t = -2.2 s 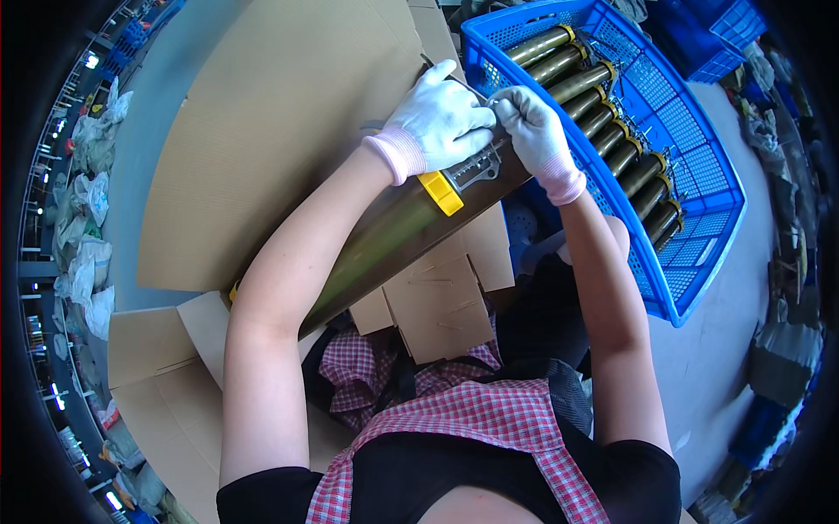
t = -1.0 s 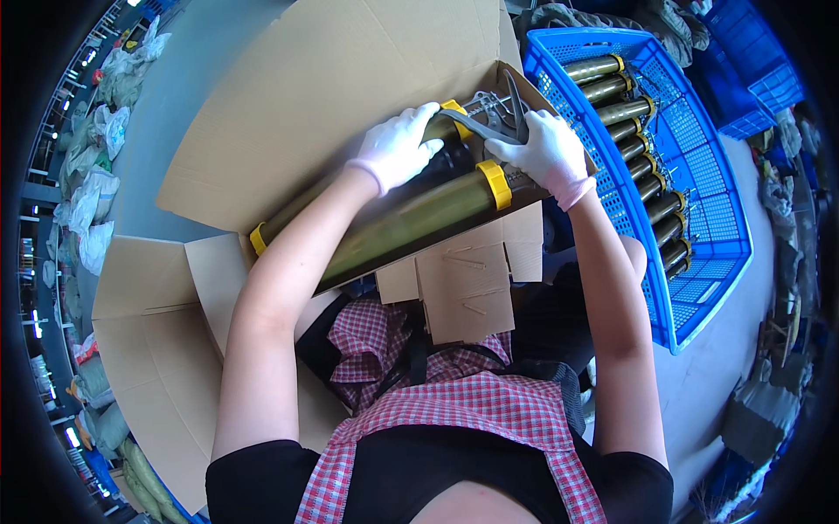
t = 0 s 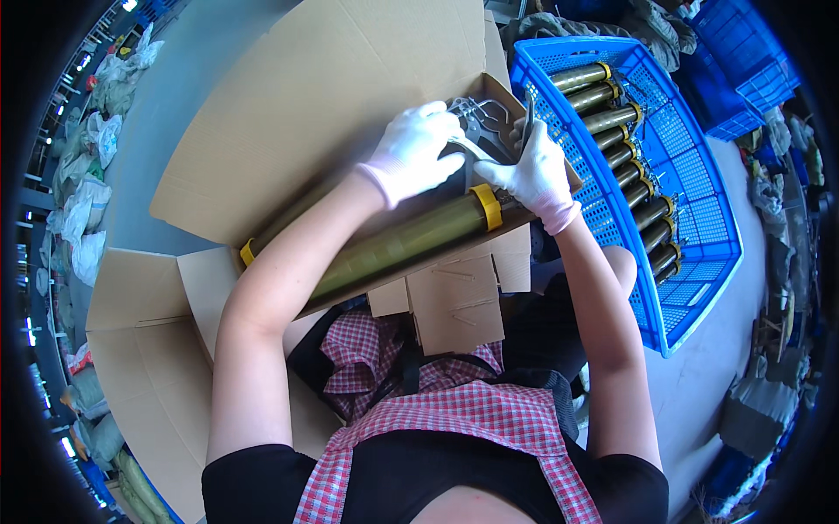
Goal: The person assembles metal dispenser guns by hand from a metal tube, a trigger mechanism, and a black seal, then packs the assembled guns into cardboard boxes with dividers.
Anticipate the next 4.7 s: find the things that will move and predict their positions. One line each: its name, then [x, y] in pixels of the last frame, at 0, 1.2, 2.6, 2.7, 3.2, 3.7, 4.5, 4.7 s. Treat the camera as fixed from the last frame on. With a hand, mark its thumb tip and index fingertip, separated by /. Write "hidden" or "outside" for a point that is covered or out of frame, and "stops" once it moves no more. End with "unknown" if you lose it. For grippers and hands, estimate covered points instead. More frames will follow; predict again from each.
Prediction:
olive dispenser gun with yellow caps: [334, 187] [351, 178] hidden hidden hidden hidden hidden hidden
long cardboard box with lid: [374, 177] [374, 177] [397, 200] [397, 200] [399, 201] [391, 203] [403, 180] [408, 130]
left hand: [456, 154]/[453, 136] [467, 169]/[461, 173] [261, 292]/[236, 249] [267, 293]/[242, 248] [263, 285]/[241, 266] [324, 294]/[297, 266] [414, 226]/[415, 218] [343, 164]/[329, 152]
right hand: [482, 164]/[520, 131] [467, 152]/[509, 126] [579, 205]/[568, 155] [573, 204]/[565, 162] [585, 186]/[582, 157] [477, 251]/[461, 217] [482, 101]/[457, 76] [486, 81]/[473, 75]

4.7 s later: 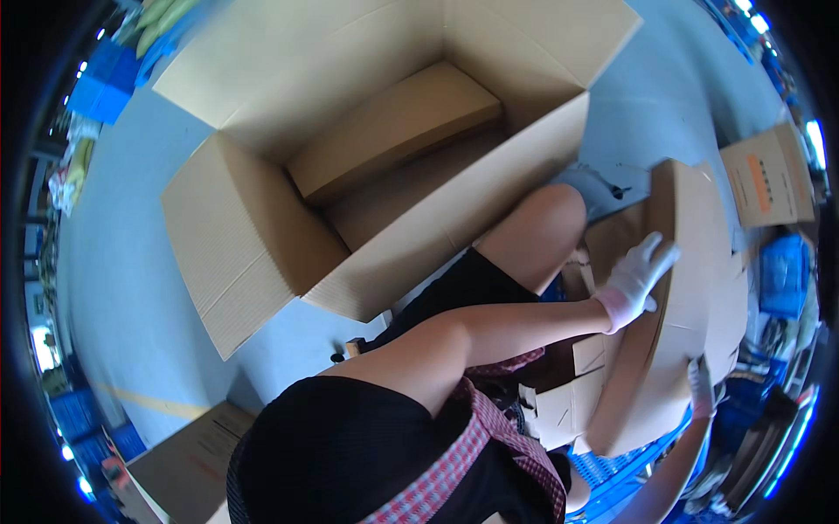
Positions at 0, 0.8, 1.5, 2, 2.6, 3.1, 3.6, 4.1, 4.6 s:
long cardboard box with lid: [666, 312] [328, 182] [410, 185] [429, 191] [416, 189] stops
left hand: [666, 288]/[671, 269] [295, 52]/[325, 45] [396, 163]/[404, 185] [448, 205]/[451, 166] [455, 212]/[468, 197] [411, 144]/[419, 119] [378, 158]/[395, 141] [381, 157]/[404, 147] [409, 156]/[423, 137]
right hand: [692, 358]/[694, 344] [326, 298]/[436, 196] [346, 228]/[358, 205] [438, 239]/[425, 210] [463, 281]/[449, 258] [494, 295]/[479, 279] [484, 302]/[471, 283] [476, 313]/[464, 291] [475, 308]/[461, 287]

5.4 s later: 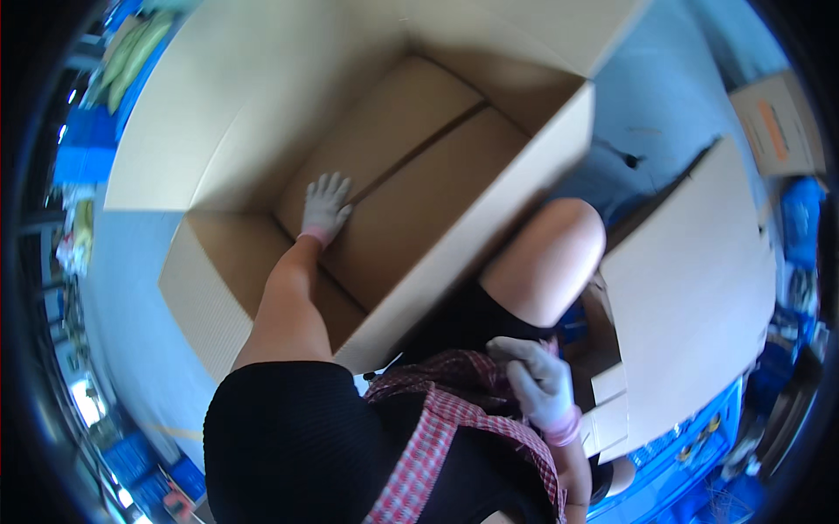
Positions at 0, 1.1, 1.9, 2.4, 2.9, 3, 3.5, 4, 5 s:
long cardboard box with lid: [684, 288] [660, 327] [661, 345] [674, 359] [677, 357] [673, 356] [656, 340] [660, 343] [671, 329]
left hand: [345, 208]/[344, 179] [627, 341]/[624, 325] [589, 384]/[601, 385] [582, 393]/[627, 402] [613, 393]/[635, 376] [621, 375]/[652, 360] [692, 255]/[741, 238] [598, 350]/[654, 365] [614, 360]/[613, 338]
right hand: [524, 356]/[517, 333] [630, 405]/[647, 387] [593, 435]/[623, 420] [610, 434]/[647, 434] [584, 403]/[593, 390] [586, 407]/[589, 384] [713, 444]/[711, 438] [631, 449]/[649, 444] [633, 425]/[642, 417]

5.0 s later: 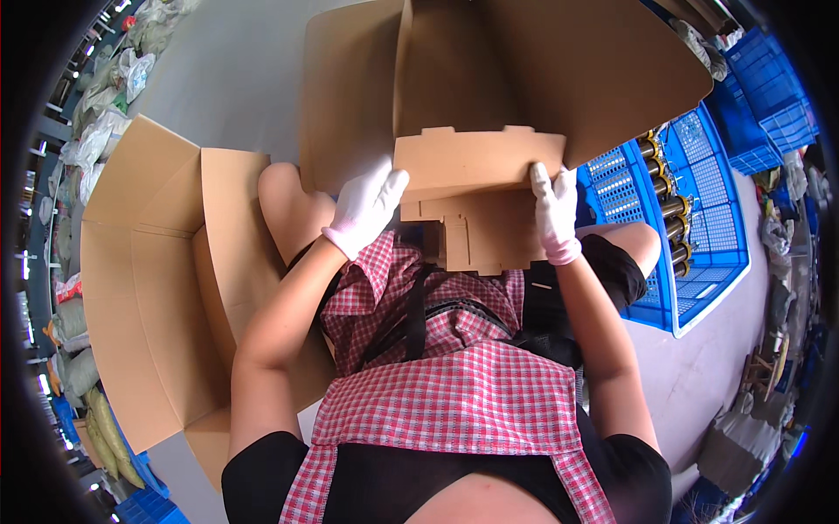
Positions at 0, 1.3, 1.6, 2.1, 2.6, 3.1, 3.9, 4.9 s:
long cardboard box with lid: [478, 105] [404, 120] [426, 106] [409, 119] [445, 144] [445, 144] [459, 160] [442, 128]
olive dispenser gun with yellow caps: [644, 115] [644, 115] [634, 113] [656, 115] [616, 136] [615, 185] [445, 115] [417, 119]
olive dispenser gun with yellow caps: [618, 72] [618, 72] [618, 72] [618, 72] [618, 72] [618, 72] [618, 72] [635, 65]
left hand: [405, 179]/[393, 175] [496, 229]/[483, 229] [577, 129]/[567, 154] [448, 173]/[455, 164] [632, 163]/[619, 125] [618, 229]/[600, 157] [464, 119]/[456, 92] [486, 163]/[508, 134]
right hand: [533, 170]/[540, 157] [551, 144]/[552, 116] [641, 88]/[641, 88] [651, 106]/[641, 108] [601, 242]/[615, 185] [689, 40]/[681, 45] [507, 211]/[505, 203] [637, 57]/[618, 56]

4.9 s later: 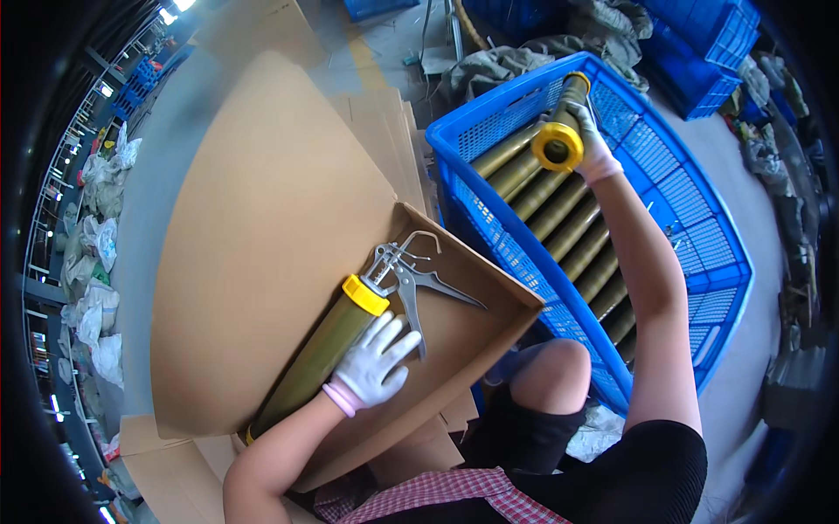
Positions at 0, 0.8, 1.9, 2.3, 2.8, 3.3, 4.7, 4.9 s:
long cardboard box with lid: [374, 341] [374, 341] [374, 341] [374, 341] [374, 341] [374, 341] [374, 341] [353, 348]
olive dispenser gun with yellow caps: [321, 351] [293, 427] [310, 368] [315, 354] [317, 335] [328, 320] [362, 319] [318, 329]
olive dispenser gun with yellow caps: [566, 118] [381, 522] [432, 316] [423, 342] [385, 386] [391, 383] [382, 396] [382, 396]
left hand: [403, 370]/[414, 335] [451, 519]/[456, 463] [440, 298]/[454, 297] [335, 362]/[344, 370] [386, 343]/[392, 321] [444, 289]/[454, 282] [442, 261]/[436, 245] [458, 259]/[452, 253]
right hand: [566, 104]/[543, 112] [641, 369]/[580, 335] [590, 125]/[574, 119] [593, 168]/[572, 159] [451, 285]/[484, 262] [426, 303]/[472, 268] [465, 219]/[449, 210] [476, 220]/[467, 208]

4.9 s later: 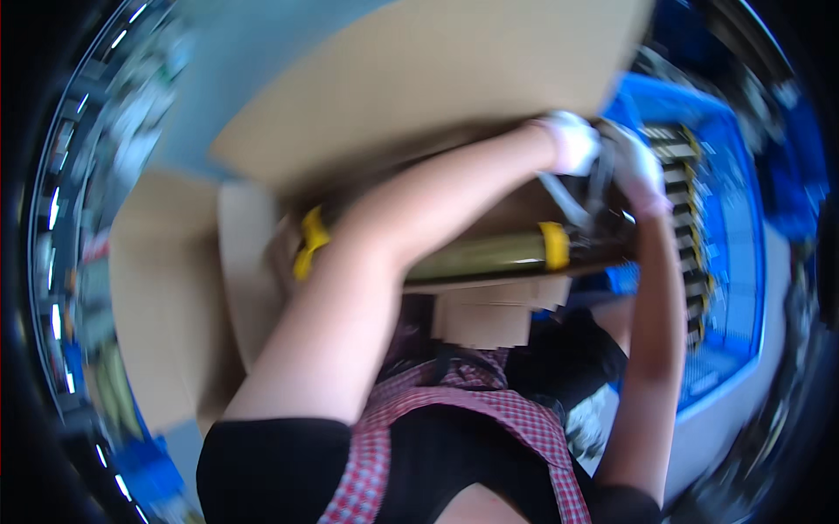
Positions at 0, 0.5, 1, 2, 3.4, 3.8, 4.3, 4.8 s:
olive dispenser gun with yellow caps: [426, 164] [404, 192] [436, 171] [438, 176] [422, 167] [426, 170] [424, 173] [427, 167]
olive dispenser gun with yellow caps: [472, 257] [472, 257] [472, 257] [463, 243] [453, 255] [453, 255] [453, 255] [460, 249]
left hand: [587, 165]/[579, 159] [534, 173]/[519, 173] [336, 239]/[310, 198] [483, 246]/[488, 209] [568, 185]/[572, 162] [569, 187]/[572, 162] [533, 197]/[535, 191] [539, 196]/[538, 199]
right hand: [615, 144]/[609, 132] [635, 119]/[628, 109] [401, 203]/[373, 166] [577, 191]/[606, 193] [590, 152]/[595, 153] [590, 154]/[598, 158] [630, 200]/[621, 170] [625, 185]/[588, 192]

